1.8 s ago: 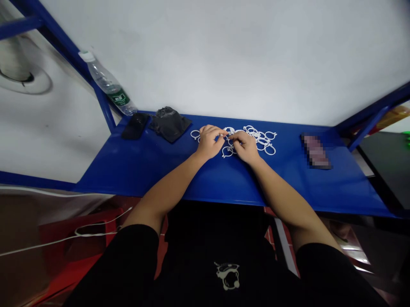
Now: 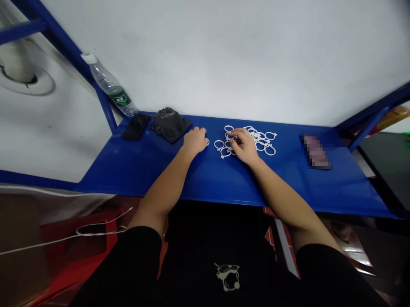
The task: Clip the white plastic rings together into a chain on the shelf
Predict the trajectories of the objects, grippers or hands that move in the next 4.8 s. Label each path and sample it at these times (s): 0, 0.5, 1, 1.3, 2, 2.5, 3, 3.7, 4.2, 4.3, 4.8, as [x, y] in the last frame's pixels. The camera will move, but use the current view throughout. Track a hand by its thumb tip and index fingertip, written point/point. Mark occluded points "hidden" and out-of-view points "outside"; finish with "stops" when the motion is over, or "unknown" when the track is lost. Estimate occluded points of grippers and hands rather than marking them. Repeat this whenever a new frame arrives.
pile of white plastic rings: [256, 140] [256, 140] [256, 140] [256, 140] [256, 140] [256, 140] [256, 140] [256, 140] [244, 140] [242, 140] [228, 142]
white plastic ring: [207, 135] [222, 137] [223, 139] [221, 134] [222, 130] [223, 130] [224, 130] hidden hidden hidden hidden
left hand: [204, 140]/[206, 135] [218, 133]/[225, 132] [222, 138]/[227, 136] [222, 136]/[228, 127] [221, 135]/[225, 121] [221, 136]/[226, 129] [218, 134]/[227, 131] [218, 134]/[229, 133] [230, 147]/[227, 138] [232, 153]/[227, 136] [230, 158]/[227, 132]
right hand: [231, 140]/[227, 136] [225, 145]/[223, 139] [226, 145]/[219, 137] [233, 139]/[226, 137] [234, 138]/[227, 136] [237, 142]/[227, 141] [240, 140]/[231, 143] [236, 140]/[228, 128] [257, 127]/[261, 123] [253, 128]/[258, 123] [229, 140]/[229, 131]

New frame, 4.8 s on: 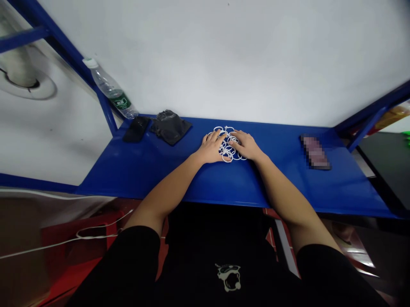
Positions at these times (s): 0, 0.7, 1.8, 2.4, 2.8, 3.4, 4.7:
pile of white plastic rings: [227, 143] [229, 143] [227, 138] [225, 134] [223, 132] stops
left hand: [230, 160]/[227, 133] [230, 162]/[226, 131] [227, 153]/[220, 128] [224, 145]/[218, 126] [222, 141]/[217, 128] [220, 138]/[221, 135] [228, 139]/[231, 139]
right hand: [229, 142]/[228, 132] [236, 160]/[239, 128] [235, 153]/[245, 151] [231, 147]/[234, 147] [229, 147]/[230, 147] [229, 146]/[229, 147] [231, 140]/[230, 139]

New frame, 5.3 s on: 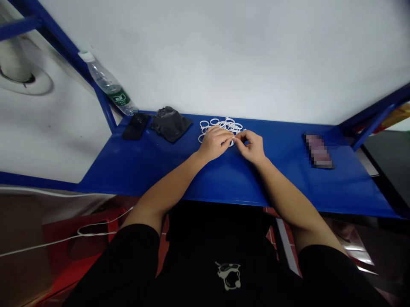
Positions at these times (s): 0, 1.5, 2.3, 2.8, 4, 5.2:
white plastic ring: [232, 141] [228, 169] stops
white plastic ring: hidden [248, 135] [248, 134] [244, 139] [233, 140] [236, 160]
left hand: [230, 136]/[234, 137] [234, 156]/[236, 152] [231, 150]/[232, 147] [231, 150]/[232, 147] [231, 139]/[231, 140] [230, 139]/[232, 134]
right hand: [232, 138]/[235, 140] [247, 133]/[244, 129] [245, 137]/[246, 130] [249, 137]/[248, 137] [237, 140]/[236, 142] [238, 137]/[237, 137]

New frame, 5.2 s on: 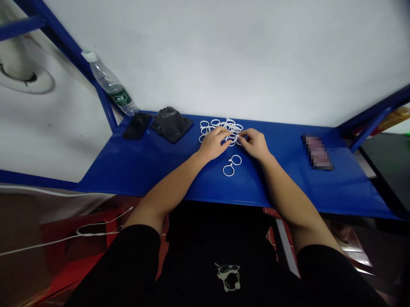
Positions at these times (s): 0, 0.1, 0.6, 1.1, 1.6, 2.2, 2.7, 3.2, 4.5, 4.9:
white plastic ring: [236, 139] [233, 140] [230, 144] [230, 148] [230, 149] [231, 161] stops
white plastic ring: hidden hidden hidden hidden hidden [240, 141] [241, 141] [234, 144] [238, 149] [236, 154]
left hand: [230, 140]/[232, 134] [230, 139]/[232, 134] [231, 140]/[233, 141] [231, 140]/[231, 145] [229, 142]/[231, 147] [234, 157]/[234, 158] [234, 149]/[237, 149] [232, 140]/[234, 139] [237, 149]/[238, 151] [235, 149]/[238, 148]
right hand: [238, 137]/[237, 137] [236, 139]/[235, 139] [231, 140]/[233, 141] [230, 142]/[234, 141] [231, 144]/[235, 144] [244, 140]/[242, 140] [242, 137]/[241, 138] [235, 141]/[232, 142] [239, 137]/[236, 137] [237, 143]/[232, 142]

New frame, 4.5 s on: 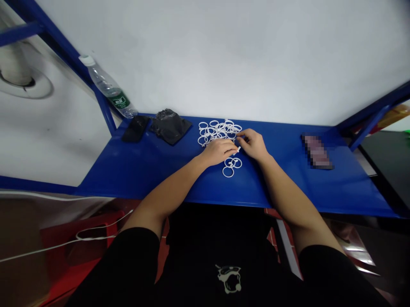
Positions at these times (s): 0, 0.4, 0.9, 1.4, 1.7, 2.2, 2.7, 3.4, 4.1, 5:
white plastic ring: hidden hidden [228, 136] [233, 134] [234, 135] [236, 136] [232, 142] [223, 154] stops
white plastic ring: hidden hidden hidden hidden hidden hidden hidden hidden [230, 139] [234, 148]
left hand: [236, 150]/[237, 151] [234, 150]/[237, 149] [229, 142]/[227, 126] [228, 140]/[229, 141] [228, 140]/[230, 140] [227, 145]/[234, 140] [208, 132]/[213, 131] [214, 132]/[215, 133] [227, 140]/[228, 140] [218, 133]/[218, 134]
right hand: [237, 138]/[235, 137] [236, 143]/[231, 143] [233, 139]/[230, 136] [229, 140]/[230, 139] [228, 141]/[231, 141] [231, 140]/[236, 143] [234, 145]/[231, 145] [224, 152]/[223, 153] [231, 140]/[227, 140] [243, 136]/[237, 134]

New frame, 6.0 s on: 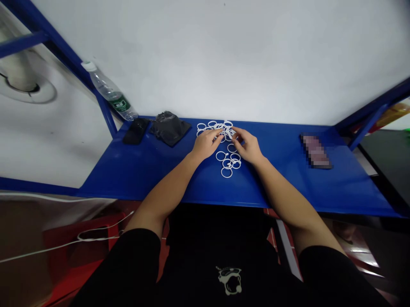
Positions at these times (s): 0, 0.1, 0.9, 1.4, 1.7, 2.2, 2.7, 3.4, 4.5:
left hand: [222, 136]/[224, 131] [222, 137]/[225, 132] [227, 139]/[227, 141] [233, 150]/[236, 150] [229, 147]/[230, 145] [226, 144]/[228, 130] [228, 147]/[230, 138] [231, 152]/[235, 141] [230, 145]/[231, 143]
right hand: [234, 139]/[229, 127] [232, 142]/[225, 129] [232, 141]/[229, 141] [238, 141]/[231, 137] [235, 141]/[233, 140] [233, 139]/[231, 141] [241, 133]/[234, 126] [241, 132]/[239, 130] [234, 139]/[233, 139]

